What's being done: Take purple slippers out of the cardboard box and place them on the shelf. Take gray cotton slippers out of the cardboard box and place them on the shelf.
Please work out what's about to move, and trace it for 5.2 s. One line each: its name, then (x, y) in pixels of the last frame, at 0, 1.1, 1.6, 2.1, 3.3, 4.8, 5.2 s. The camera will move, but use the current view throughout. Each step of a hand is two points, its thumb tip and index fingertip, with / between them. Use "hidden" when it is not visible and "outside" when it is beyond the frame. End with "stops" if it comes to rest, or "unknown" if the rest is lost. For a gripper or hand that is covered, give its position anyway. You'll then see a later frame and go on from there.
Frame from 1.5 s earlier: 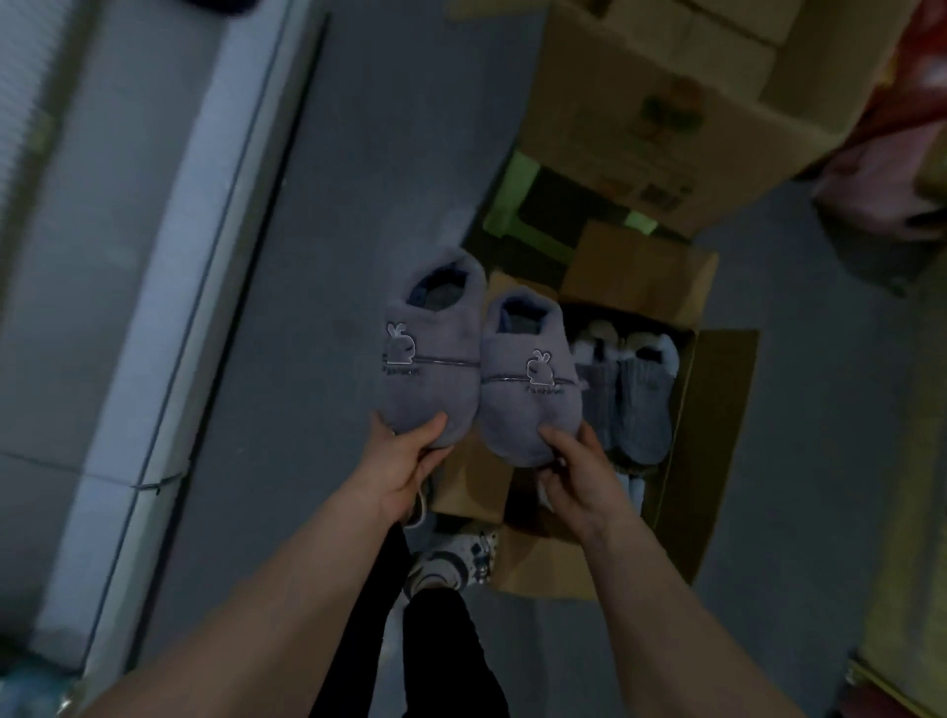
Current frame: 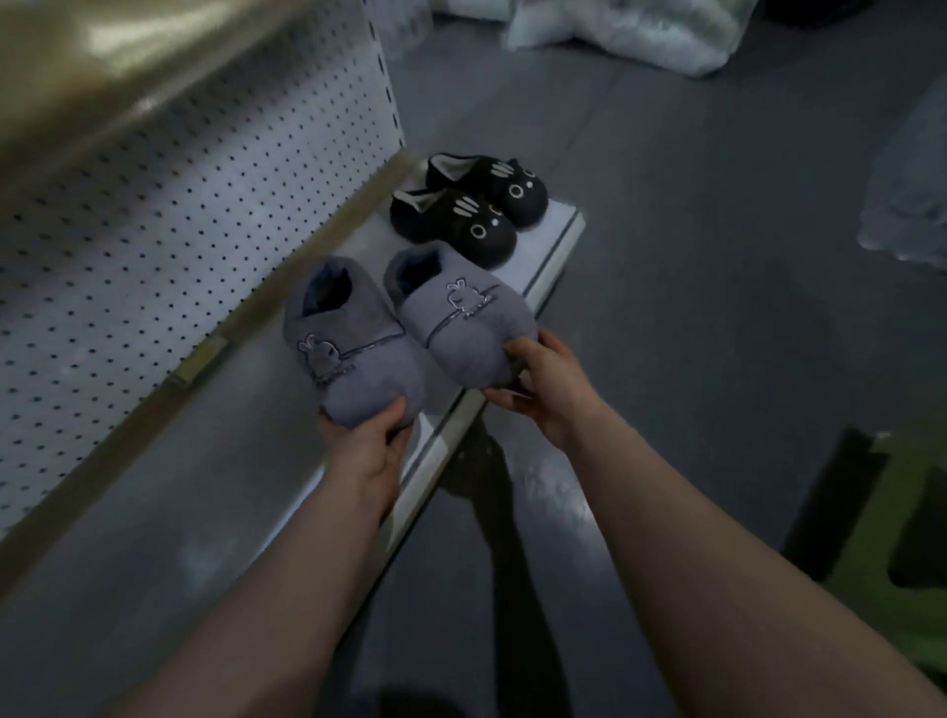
purple-gray slipper with bunny embroidery: (352, 343) (339, 340) (264, 411) stops
purple-gray slipper with bunny embroidery: (460, 314) (412, 287) stops
left hand: (406, 394)/(372, 387) (387, 342)/(357, 353) (512, 346)/(500, 326) (743, 477)/(757, 446) outside outside outside
right hand: (506, 349)/(503, 333) (469, 320)/(483, 298) (530, 335)/(527, 309) (757, 502)/(764, 455) unknown

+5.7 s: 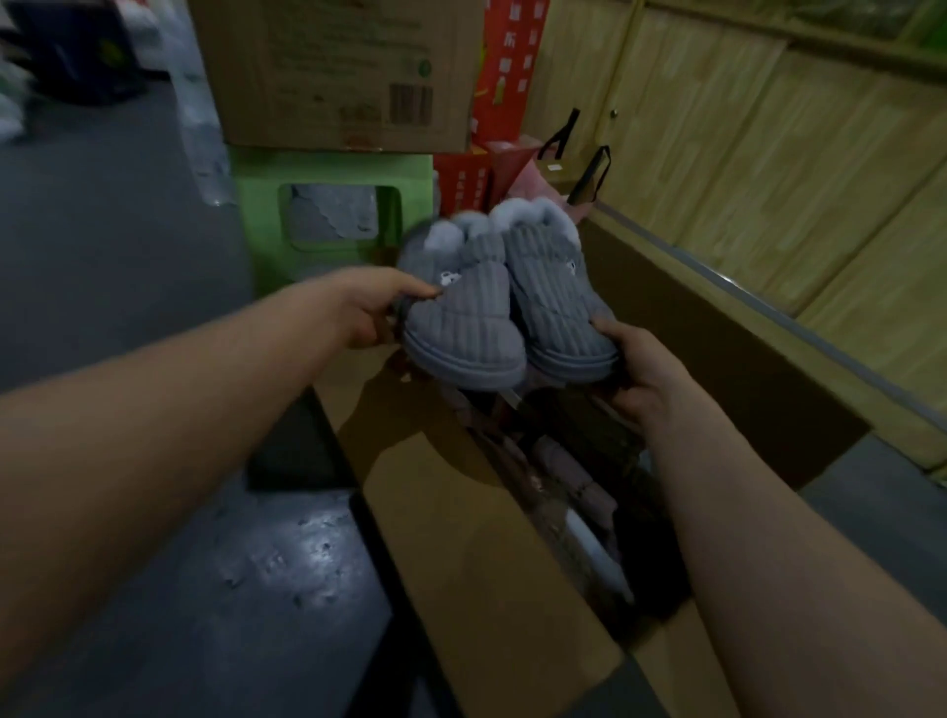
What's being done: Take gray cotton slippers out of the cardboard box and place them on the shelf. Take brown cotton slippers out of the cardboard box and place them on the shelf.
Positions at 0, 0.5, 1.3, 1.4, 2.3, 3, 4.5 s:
gray ribbed cotton slipper: (462, 306) (180, 351) outside outside outside hidden hidden
gray ribbed cotton slipper: (555, 293) (265, 304) outside outside outside outside hidden
left hand: (442, 300)/(442, 303) (185, 355)/(193, 331) outside outside outside outside (513, 399)/(513, 367)
right hand: (580, 323)/(577, 332) (351, 327)/(392, 319) outside outside outside outside (601, 425)/(623, 398)

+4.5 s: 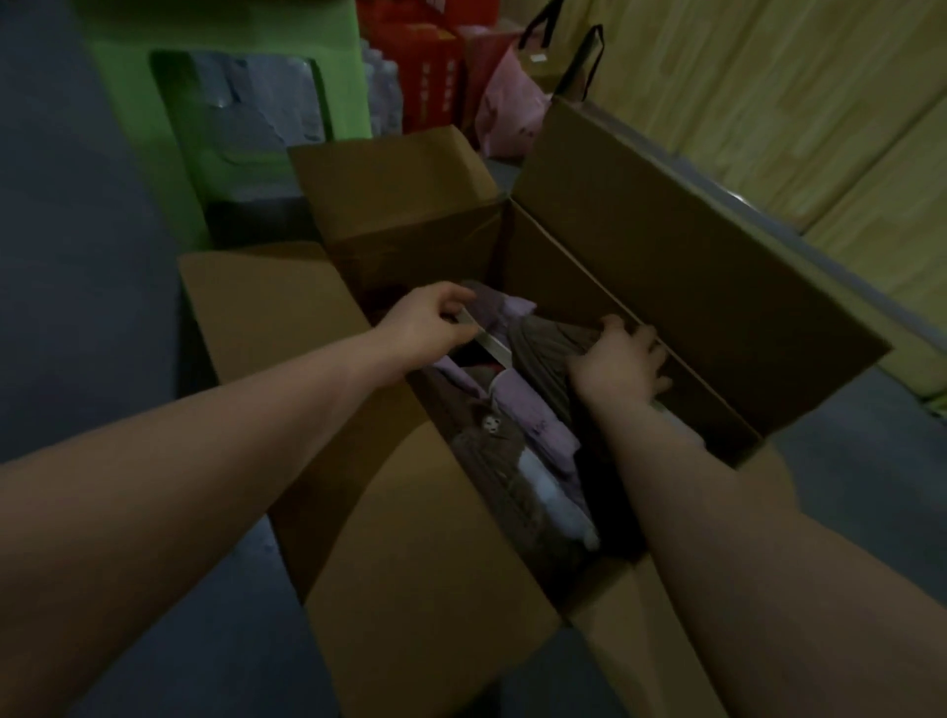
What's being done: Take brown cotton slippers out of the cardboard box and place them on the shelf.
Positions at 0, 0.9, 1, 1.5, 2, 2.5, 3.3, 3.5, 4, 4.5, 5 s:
brown cotton slipper with white lining: (555, 355) (479, 266) (455, 236) (407, 229) (402, 214) (412, 200) (419, 234) (400, 213) outside hidden hidden
brown cotton slipper with white lining: (511, 474) (511, 474) (511, 474) (492, 444) (500, 369) (510, 381) (531, 335) (528, 293) (656, 84) outside hidden
left hand: (472, 329)/(474, 291) (427, 259)/(420, 260) (404, 234)/(381, 236) (365, 233)/(326, 205) (365, 225)/(326, 231) (382, 225)/(339, 220) (396, 287)/(358, 244) (393, 293)/(372, 245) (449, 71)/(381, 100) unknown
right hand: (577, 359)/(605, 327) (577, 280)/(600, 252) (504, 320)/(519, 308) (423, 370)/(418, 344) (511, 280)/(542, 219) (576, 387)/(532, 392) (564, 354)/(548, 351) (557, 305)/(558, 308) (710, 101)/(661, 188) unknown

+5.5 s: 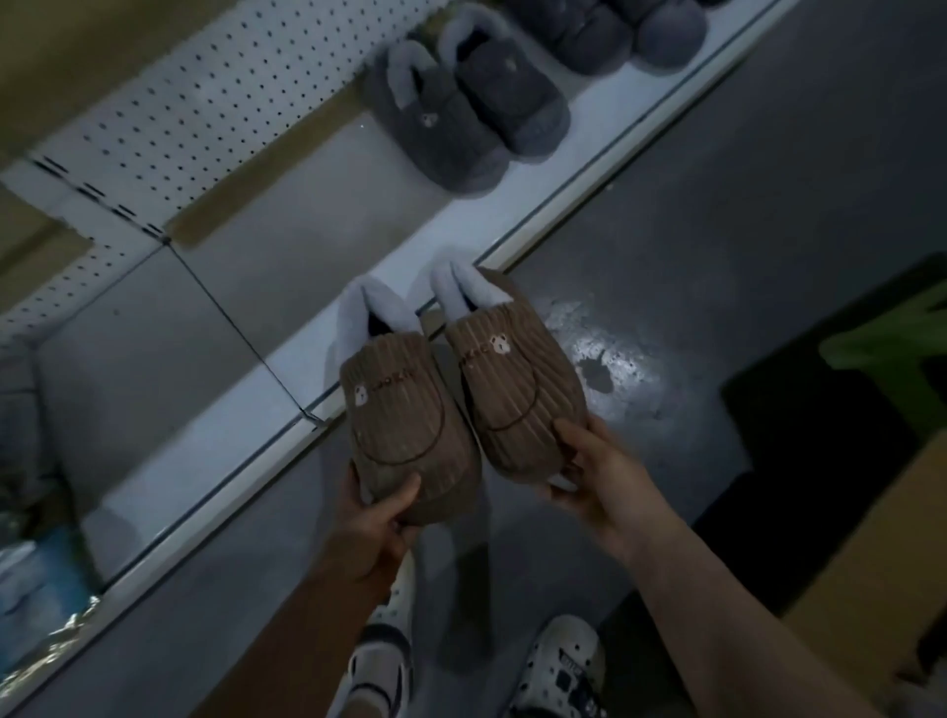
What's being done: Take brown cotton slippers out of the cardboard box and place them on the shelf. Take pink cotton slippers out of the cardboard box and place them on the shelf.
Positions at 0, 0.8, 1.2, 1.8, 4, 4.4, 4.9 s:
brown cotton slipper with white lining: (402, 407) (290, 309) (278, 264) (308, 298) stops
brown cotton slipper with white lining: (512, 370) (337, 194) (360, 231) stops
pink ribbed cotton slipper: hidden hidden hidden hidden (845, 698) (834, 695) (907, 689)
pink ribbed cotton slipper: hidden hidden hidden hidden (836, 697) (814, 660) (847, 706)
left hand: (422, 482)/(398, 435) (317, 363)/(288, 338) (320, 310)/(288, 298) (381, 343)/(361, 338) (900, 663)/(893, 626) (874, 652)/(850, 603) outside/(933, 624)
right hand: (552, 426)/(546, 412) (369, 268)/(380, 236) (405, 298)/(410, 264) (471, 362)/(483, 326) outside (845, 705)/(819, 690) outside

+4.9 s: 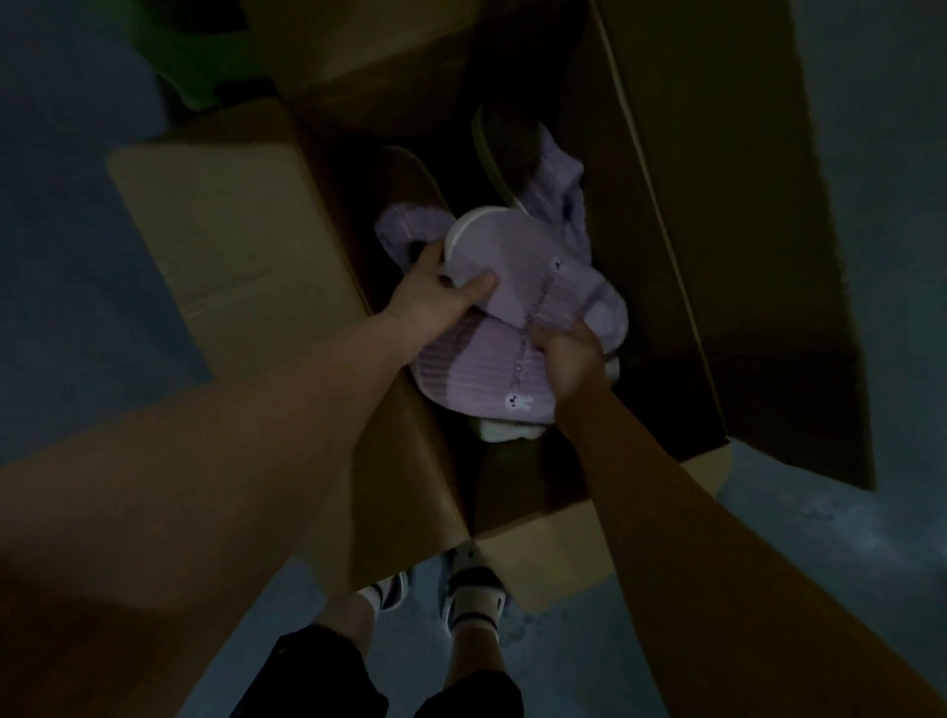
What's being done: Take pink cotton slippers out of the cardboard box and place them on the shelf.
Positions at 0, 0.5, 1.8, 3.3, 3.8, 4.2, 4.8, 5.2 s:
pink ribbed cotton slipper: (488, 373) (527, 372) hidden hidden hidden hidden hidden hidden
left hand: (496, 272)/(451, 243) (475, 290)/(443, 272) unknown
right hand: (527, 324)/(535, 310) (529, 352)/(524, 377) unknown

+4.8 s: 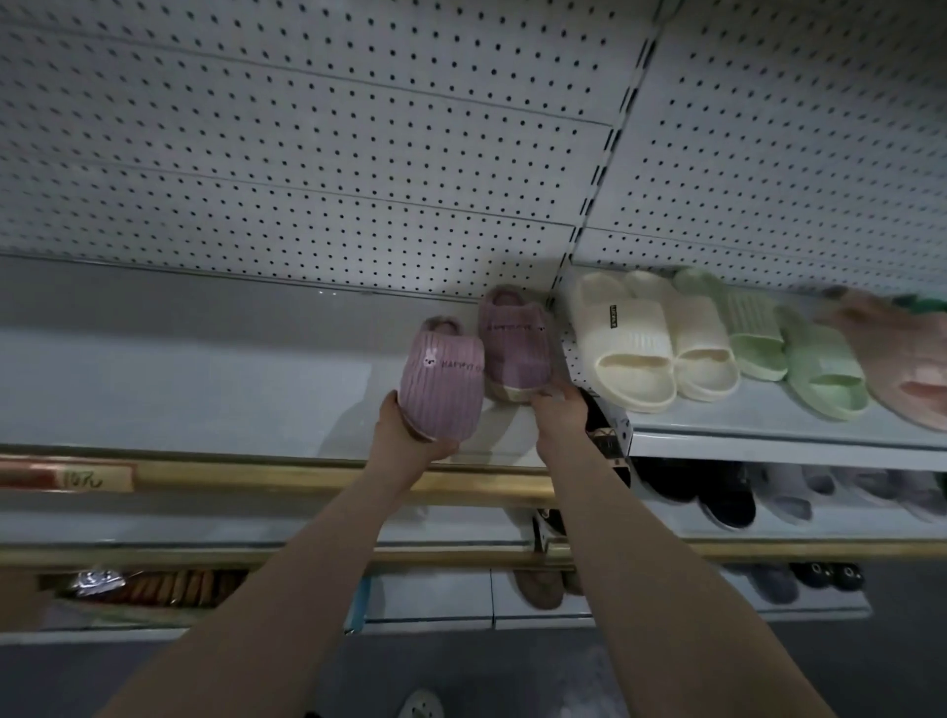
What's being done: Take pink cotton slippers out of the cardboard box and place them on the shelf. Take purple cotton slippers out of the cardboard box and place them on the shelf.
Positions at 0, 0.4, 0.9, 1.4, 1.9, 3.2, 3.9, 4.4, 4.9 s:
left hand: (466, 442)/(417, 400) (460, 428)/(406, 401) (476, 481)/(475, 442) outside outside outside outside outside outside
right hand: (539, 400)/(540, 382) (526, 416)/(539, 392) (543, 495)/(559, 463) outside outside outside outside outside outside

